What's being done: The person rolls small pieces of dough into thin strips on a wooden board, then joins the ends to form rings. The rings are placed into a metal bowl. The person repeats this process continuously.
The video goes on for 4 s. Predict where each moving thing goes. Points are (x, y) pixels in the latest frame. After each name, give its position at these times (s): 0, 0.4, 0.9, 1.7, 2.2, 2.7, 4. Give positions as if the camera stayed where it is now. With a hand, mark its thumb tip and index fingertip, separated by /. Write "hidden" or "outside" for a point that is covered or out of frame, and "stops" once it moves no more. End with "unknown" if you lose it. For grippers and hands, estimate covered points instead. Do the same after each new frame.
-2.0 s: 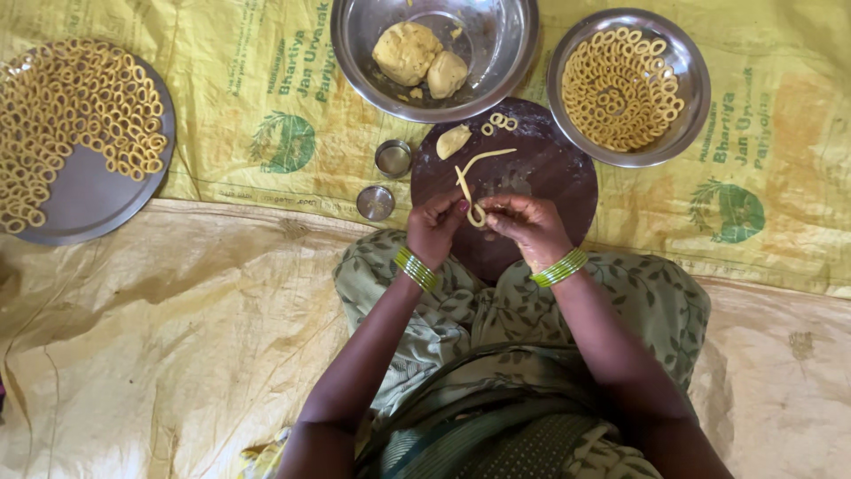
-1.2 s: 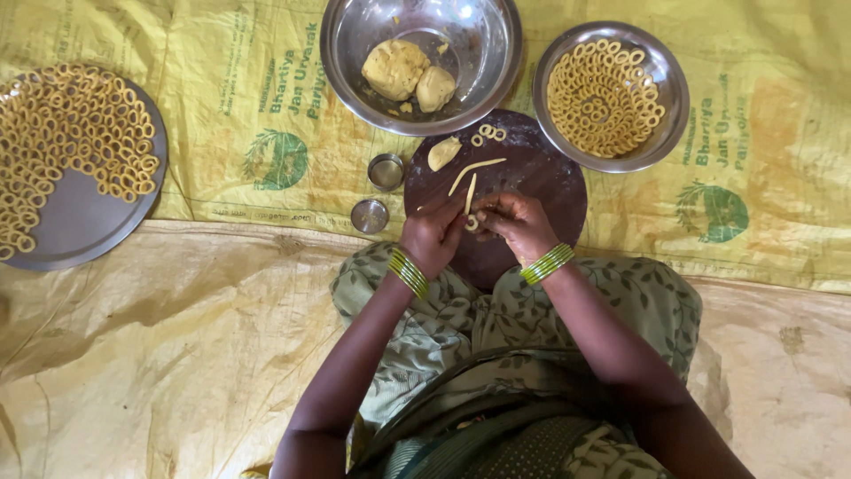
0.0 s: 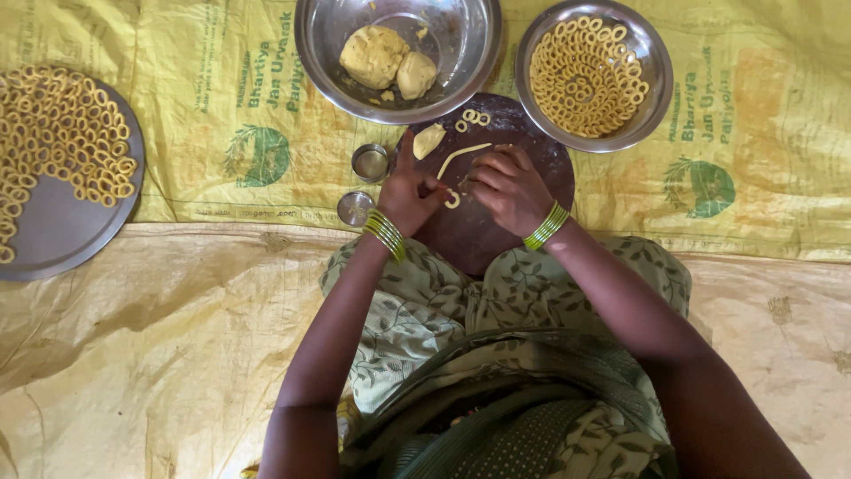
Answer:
left hand: (448, 195)/(411, 132) (437, 189)/(426, 165) (442, 187)/(421, 164) (446, 191)/(423, 159) (442, 198)/(419, 173) stops
right hand: (481, 194)/(469, 185) (480, 180)/(473, 169) (462, 191)/(455, 176) (476, 184)/(470, 169) (459, 199)/(454, 186) (467, 189)/(458, 183) (462, 192)/(456, 179)

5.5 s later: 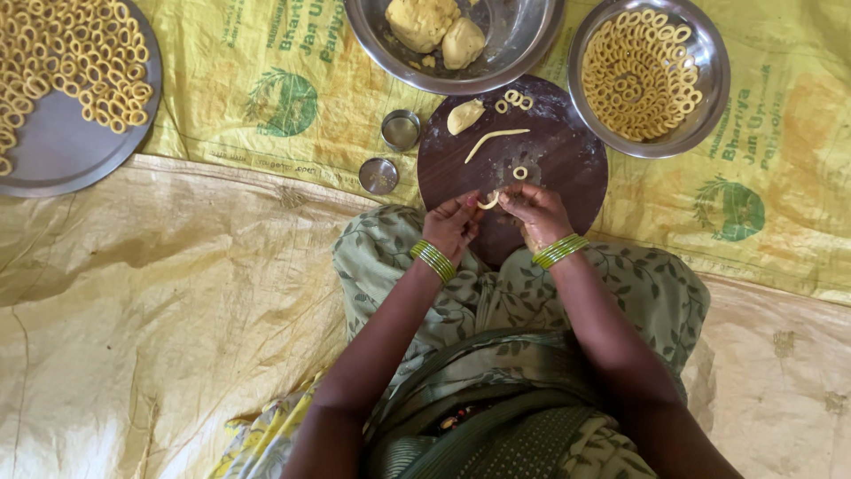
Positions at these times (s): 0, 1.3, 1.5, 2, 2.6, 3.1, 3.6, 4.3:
small dough ring: (520, 173) (520, 173) (520, 173) (520, 173) (520, 173) (520, 173) (520, 173) (503, 178)
short dough piece: (488, 204) (485, 201) (485, 205) (483, 210) (470, 206) hidden hidden hidden
left hand: (471, 199)/(479, 197) (478, 210)/(480, 186) (477, 214)/(483, 189) (474, 215)/(468, 187) (467, 213)/(466, 200) (444, 151)/(441, 134) (465, 165)/(450, 117) (476, 259)/(453, 217)
right hand: (505, 195)/(501, 193) (494, 207)/(494, 194) (493, 207)/(495, 198) (500, 221)/(494, 196) (479, 246)/(477, 207) (543, 240)/(549, 220) (523, 237)/(525, 219) (516, 186)/(515, 182)

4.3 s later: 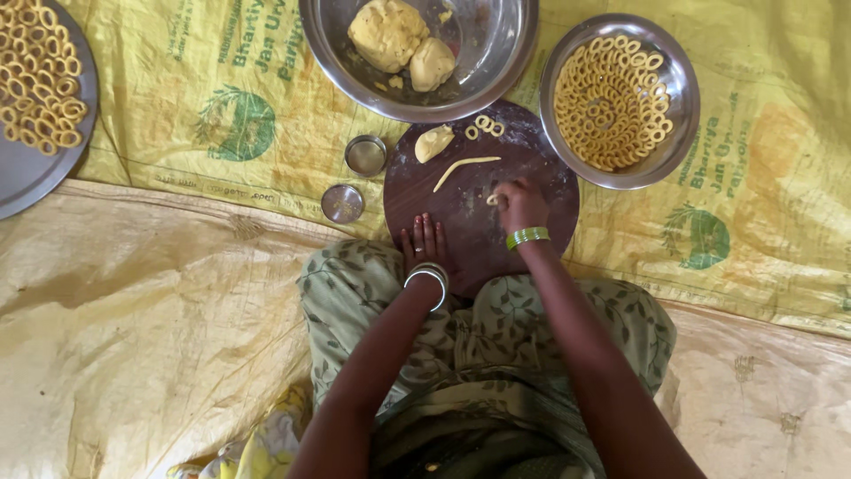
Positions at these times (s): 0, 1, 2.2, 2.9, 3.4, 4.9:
small dough ring: (493, 200) hidden hidden hidden (501, 121) hidden
left hand: (458, 269)/(436, 225) (469, 278)/(444, 223) (472, 285)/(449, 235) (475, 287)/(452, 236) (481, 282)/(457, 230) (479, 148)/(476, 125)
right hand: (502, 195)/(501, 191) (504, 177)/(509, 162) (473, 103)/(489, 100) (475, 105)/(492, 98) (512, 124)/(516, 121) (480, 251)/(526, 213)

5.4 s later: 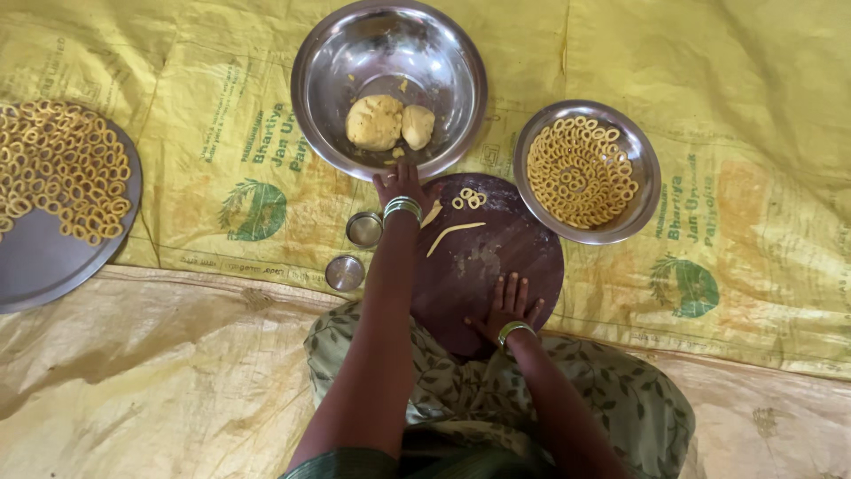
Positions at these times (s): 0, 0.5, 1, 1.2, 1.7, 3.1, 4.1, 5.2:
long thin dough strip: (451, 229) (451, 229) (451, 229) (451, 229) (438, 231) (466, 265) (462, 270) (465, 296)
left hand: (438, 188)/(408, 160) (441, 223)/(422, 196) (440, 318)/(434, 292) (445, 334)/(439, 311) (450, 347)/(446, 312) (437, 335)/(416, 284) (438, 328)/(417, 283) (433, 324)/(419, 284)
right hand: (463, 321)/(503, 279) (463, 305)/(501, 260) (461, 271)/(467, 268) (437, 260)/(434, 252) (455, 231)/(459, 222) (451, 286)/(468, 247) (457, 289)/(471, 250) (427, 327)/(437, 280)

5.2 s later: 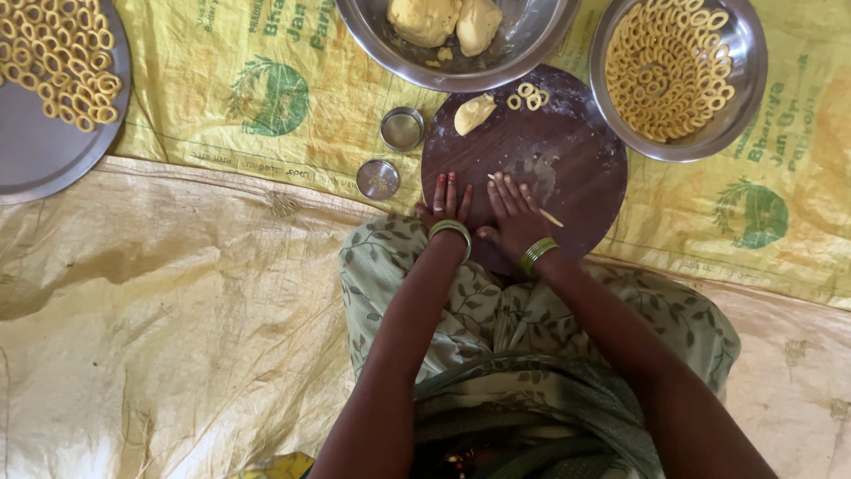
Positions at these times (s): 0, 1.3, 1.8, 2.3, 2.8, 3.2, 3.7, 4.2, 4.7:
long thin dough strip: (525, 200) (514, 198) (513, 168) (503, 167) (514, 190) (535, 166) (519, 164) (522, 191) (539, 174)
left hand: (480, 226)/(469, 182) (473, 235)/(466, 182) (487, 251)/(467, 180) (485, 252)/(467, 182) (482, 250)/(466, 182) (485, 245)/(471, 180) (489, 250)/(471, 183) (468, 221)/(475, 179) (489, 255)/(472, 183)
right hand: (478, 228)/(493, 180) (525, 170)/(554, 133) (500, 183)/(518, 140) (491, 198)/(504, 152) (470, 212)/(480, 167) (525, 175)/(546, 132) (506, 196)/(529, 152) (516, 227)/(534, 179) (531, 196)/(560, 154)

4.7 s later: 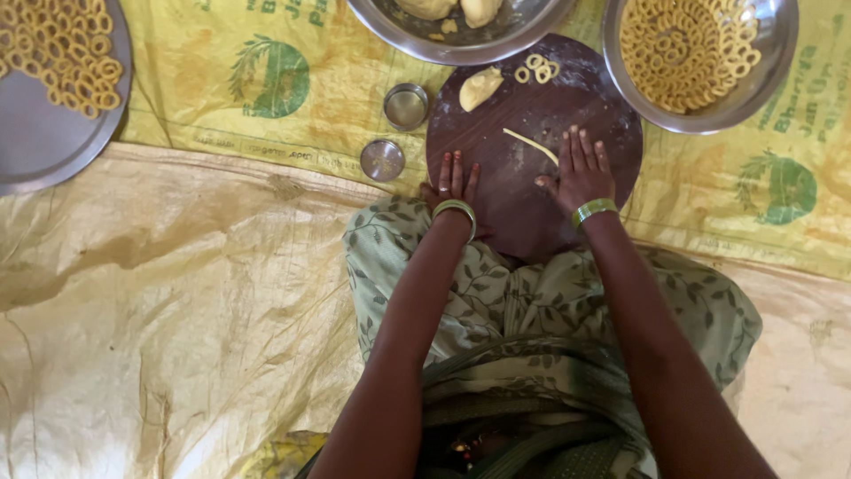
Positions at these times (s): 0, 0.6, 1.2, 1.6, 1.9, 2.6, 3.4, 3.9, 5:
long thin dough strip: (545, 152) (523, 182) (539, 169) (530, 150) (507, 172) (508, 161) (513, 184) (531, 156) (538, 160)
left hand: (493, 238)/(475, 163) (481, 222)/(474, 164) (500, 229)/(479, 164) (497, 228)/(483, 165) (503, 235)/(483, 166) (489, 215)/(484, 157) (493, 220)/(479, 158) (499, 234)/(480, 161) (493, 226)/(480, 158)
right hand: (537, 176)/(567, 130) (490, 213)/(500, 162) (506, 140)/(507, 133) (545, 113)/(557, 88) (494, 229)/(508, 179) (487, 212)/(504, 163) (528, 194)/(548, 148) (526, 180)/(549, 131) (531, 190)/(557, 140)

